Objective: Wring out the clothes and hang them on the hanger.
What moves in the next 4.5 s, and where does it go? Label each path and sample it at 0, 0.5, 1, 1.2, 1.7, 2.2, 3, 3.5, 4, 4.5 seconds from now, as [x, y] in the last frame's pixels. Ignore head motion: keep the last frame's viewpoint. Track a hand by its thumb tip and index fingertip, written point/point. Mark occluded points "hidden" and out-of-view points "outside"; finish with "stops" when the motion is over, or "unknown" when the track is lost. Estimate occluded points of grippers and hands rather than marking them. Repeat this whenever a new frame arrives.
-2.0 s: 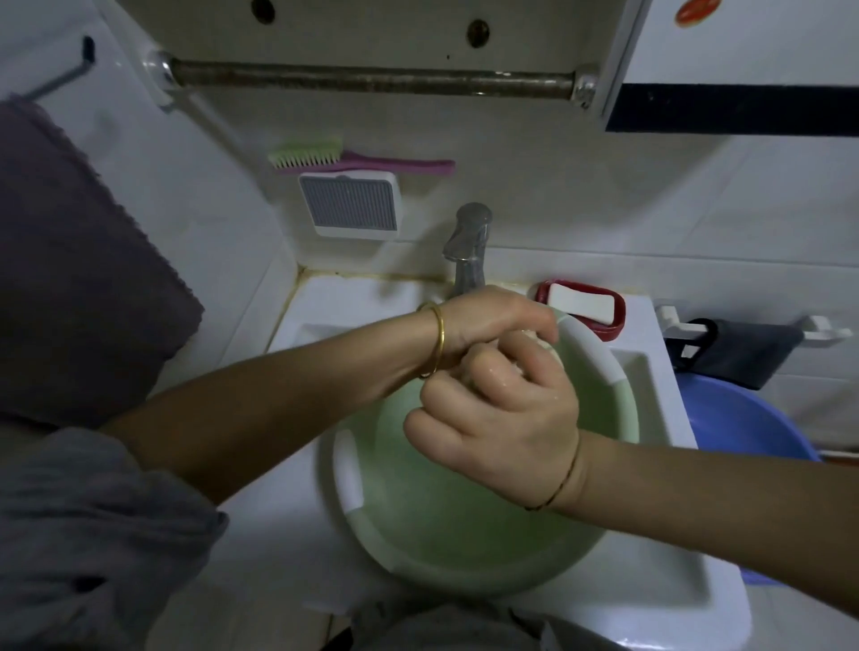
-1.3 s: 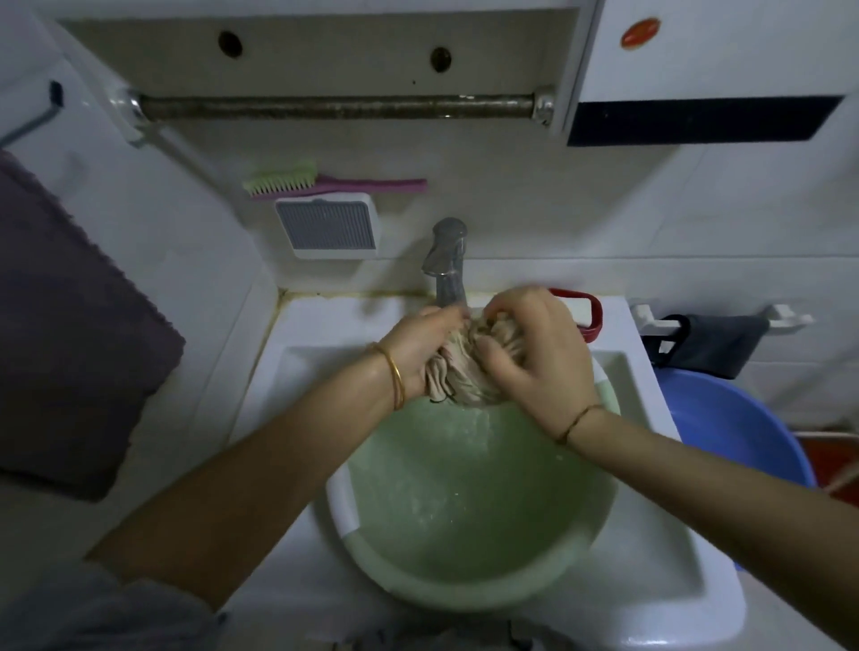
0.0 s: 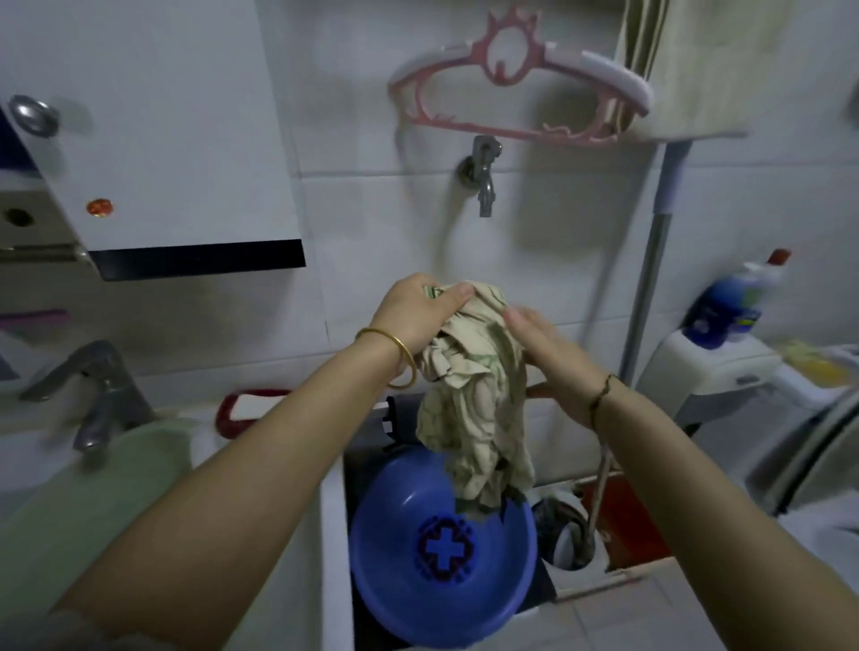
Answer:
cream dinosaur T-shirt: [476, 392] [499, 361] [471, 344] [503, 329] [554, 355] [543, 336] [528, 362] [528, 355] [515, 344] [544, 333]
left hand: [472, 277]/[454, 297] [526, 327]/[514, 304] [500, 211]/[501, 219] [510, 188]/[512, 195] [571, 240]/[517, 230] [536, 227]/[534, 206] [590, 183]/[575, 174] [504, 223]/[509, 220] [560, 182]/[537, 175] [466, 229]/[445, 221]
right hand: [492, 309]/[492, 312] [519, 276]/[505, 288] [539, 354]/[518, 314] [538, 347]/[512, 301] [571, 245]/[540, 253] [590, 251]/[574, 261] [550, 238]/[545, 221] [588, 202]/[582, 184] [566, 194]/[562, 186] [653, 188]/[614, 178]

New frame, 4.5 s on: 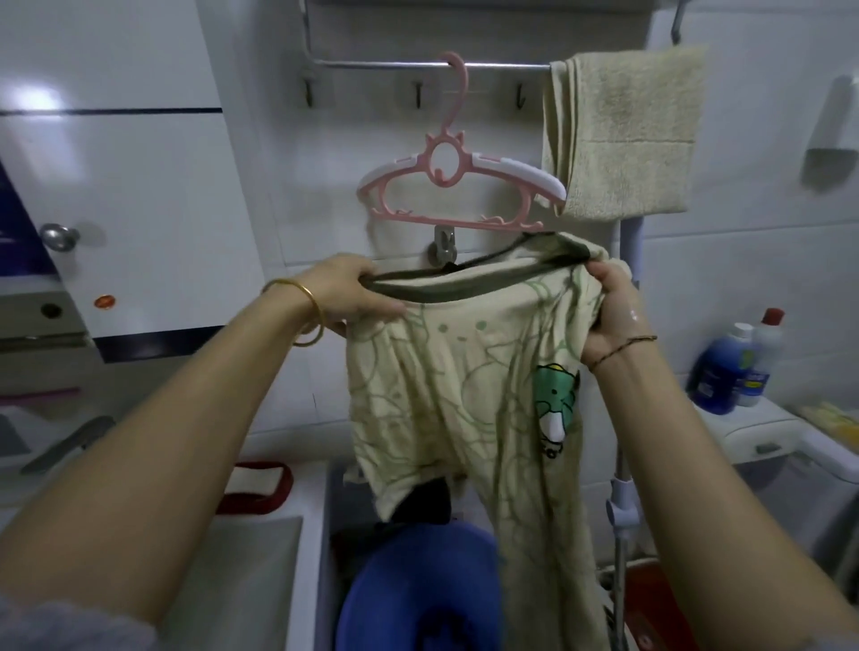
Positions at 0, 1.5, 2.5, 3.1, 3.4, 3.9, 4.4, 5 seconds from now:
cream dinosaur T-shirt: [490, 403] [454, 411] [459, 390] [459, 404] [448, 407] [410, 397] [428, 416] [454, 424]
pink plastic hanger: [448, 177] [440, 192] [460, 187] [438, 184] [476, 183] [598, 199] [492, 252] [488, 286]
left hand: [409, 308]/[389, 302] [378, 153]/[415, 186] [383, 87]/[439, 127] [347, 92]/[401, 142] [401, 63]/[442, 130] [446, 202]/[467, 172] [439, 193]/[471, 164] [426, 193]/[433, 189]
right hand: [581, 265]/[545, 257] [543, 228]/[529, 238] [533, 331]/[508, 327] [521, 268]/[500, 276] [525, 219]/[501, 207] [566, 232]/[564, 227] [483, 297]/[471, 296] [501, 275]/[499, 301]

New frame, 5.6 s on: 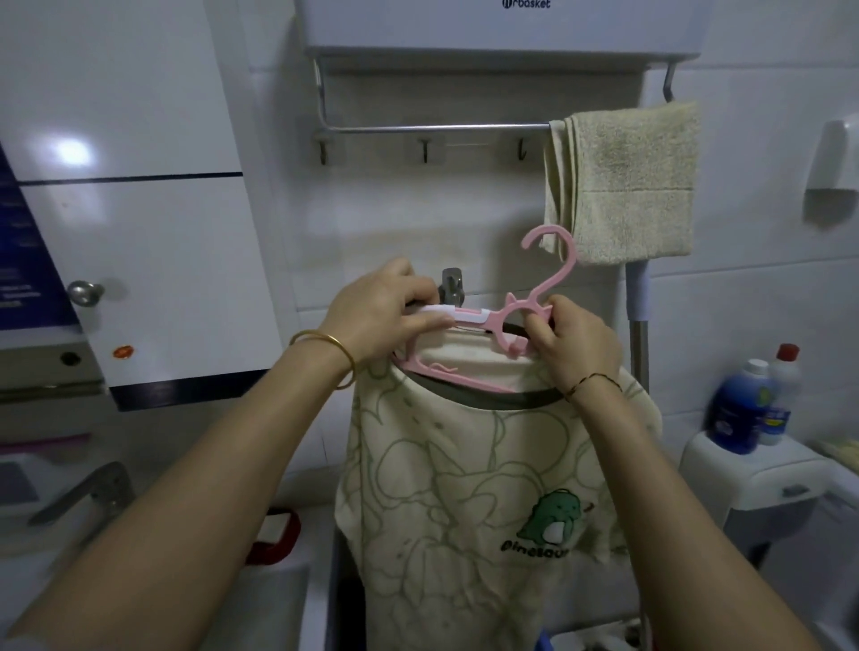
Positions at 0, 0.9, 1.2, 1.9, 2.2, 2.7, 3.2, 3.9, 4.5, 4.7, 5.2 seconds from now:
cream dinosaur T-shirt: [476, 490] [461, 474] [463, 468] [453, 474] [460, 466] [466, 471] [470, 488] [474, 490] [469, 486] [457, 479] [456, 465]
pink plastic hanger: [513, 338] [549, 312] [551, 302] [546, 297] [547, 299] [546, 308] [498, 311] [531, 298] [479, 283] [467, 277] [450, 279]
left hand: [452, 314]/[433, 309] [363, 293]/[378, 288] [339, 282]/[356, 271] [342, 265]/[343, 254] [333, 274]/[343, 262] [339, 275]/[351, 261] [366, 250]/[382, 250] [429, 284]/[431, 254] [426, 272]/[423, 275] [413, 265]/[410, 271] [399, 277]/[399, 282]
right hand: [527, 302]/[545, 333] [579, 301]/[581, 314] [580, 289]/[574, 296] [574, 281]/[571, 287] [574, 283]/[570, 296] [569, 291]/[571, 301] [526, 290]/[533, 296] [553, 280]/[561, 292] [524, 276]/[536, 276] [549, 297]/[544, 271] [562, 272]/[549, 258]

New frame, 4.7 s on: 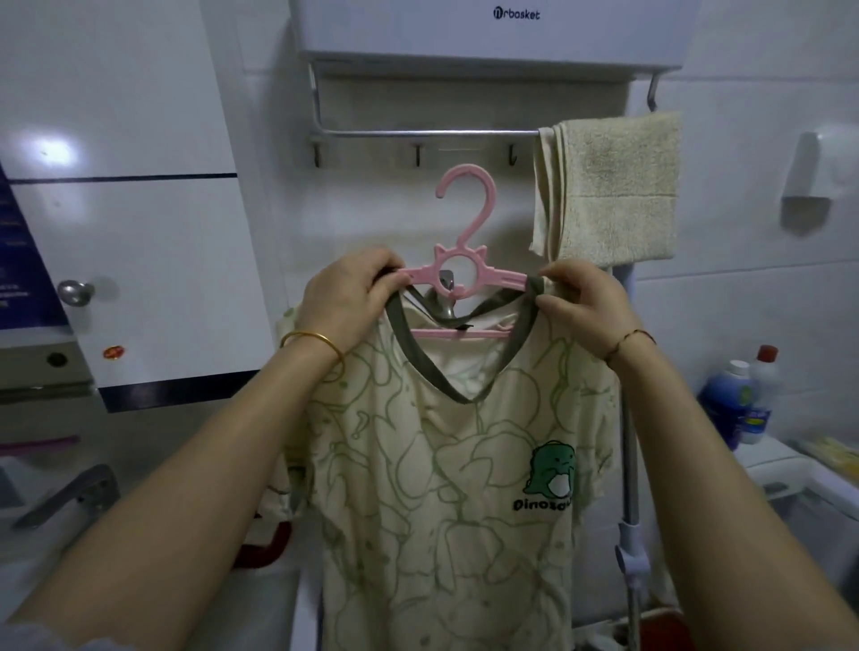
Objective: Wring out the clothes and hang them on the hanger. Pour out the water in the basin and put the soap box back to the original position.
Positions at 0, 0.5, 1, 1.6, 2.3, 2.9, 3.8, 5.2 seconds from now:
cream dinosaur T-shirt: [450, 477] [447, 465] [465, 465] [460, 435] [467, 397] [478, 407] [444, 401] [56, 542]
pink plastic hanger: [459, 278] [443, 280] [452, 268] [453, 226] [454, 214] [456, 216] [447, 216] hidden
left hand: [406, 266]/[403, 272] [392, 278]/[392, 283] [379, 260]/[388, 265] [386, 236]/[384, 223] [397, 226]/[388, 212] [399, 233]/[395, 226] [396, 280]/[404, 247] outside
right hand: [539, 299]/[534, 273] [551, 274]/[539, 261] [540, 262]/[543, 260] [525, 235]/[544, 232] [513, 224]/[537, 231] [507, 222]/[524, 221] [514, 249]/[506, 224] [167, 647]/[192, 582]

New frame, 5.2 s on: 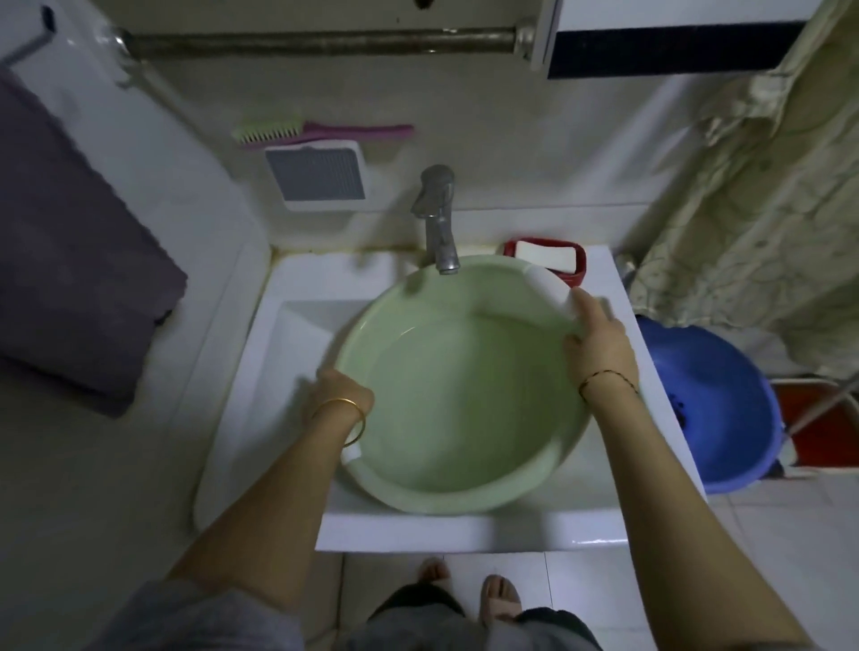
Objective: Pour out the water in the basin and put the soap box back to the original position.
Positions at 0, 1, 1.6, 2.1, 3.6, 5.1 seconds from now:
green plastic basin: [463, 385] [535, 371] [555, 363] [612, 354] [480, 368] [474, 396]
left hand: [357, 399]/[327, 382] [390, 394]/[377, 375] [387, 387]/[372, 367] [410, 386]/[397, 367] [378, 365]/[358, 332] [515, 244]/[503, 243]
right hand: [576, 336]/[575, 289] [617, 272]/[619, 220] [594, 230]/[586, 191] [551, 240]/[518, 207] [609, 307]/[614, 290] [584, 269]/[575, 281]

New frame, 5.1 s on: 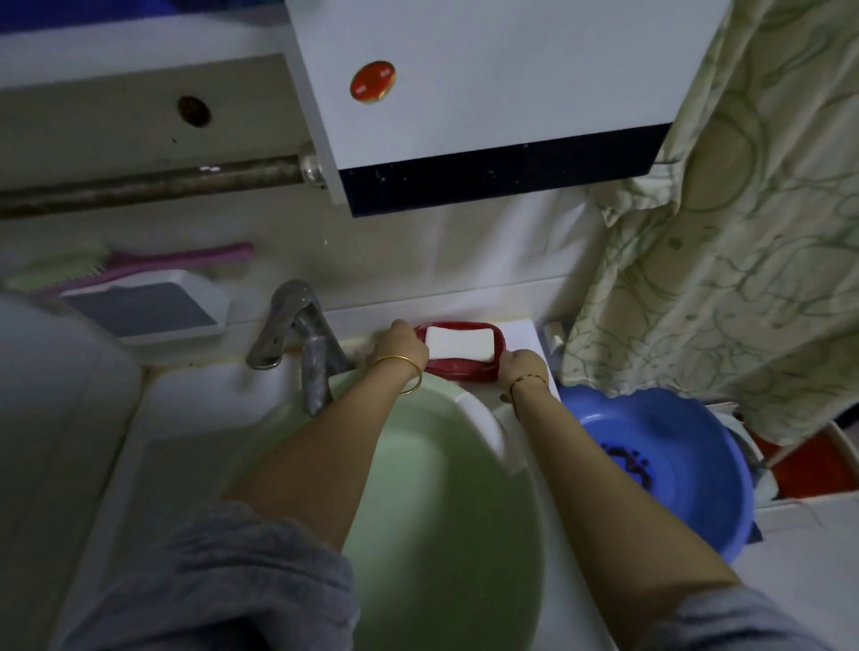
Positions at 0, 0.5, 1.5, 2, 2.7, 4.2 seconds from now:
red soap dish with white soap: [460, 350] [466, 341] [359, 409] outside outside outside
left hand: [416, 342]/[407, 338] [408, 339]/[401, 321] [274, 443]/[230, 355] outside outside outside
right hand: [503, 355]/[499, 364] [527, 339]/[509, 361] [492, 360]/[454, 373] [111, 252]/[70, 301] outside outside

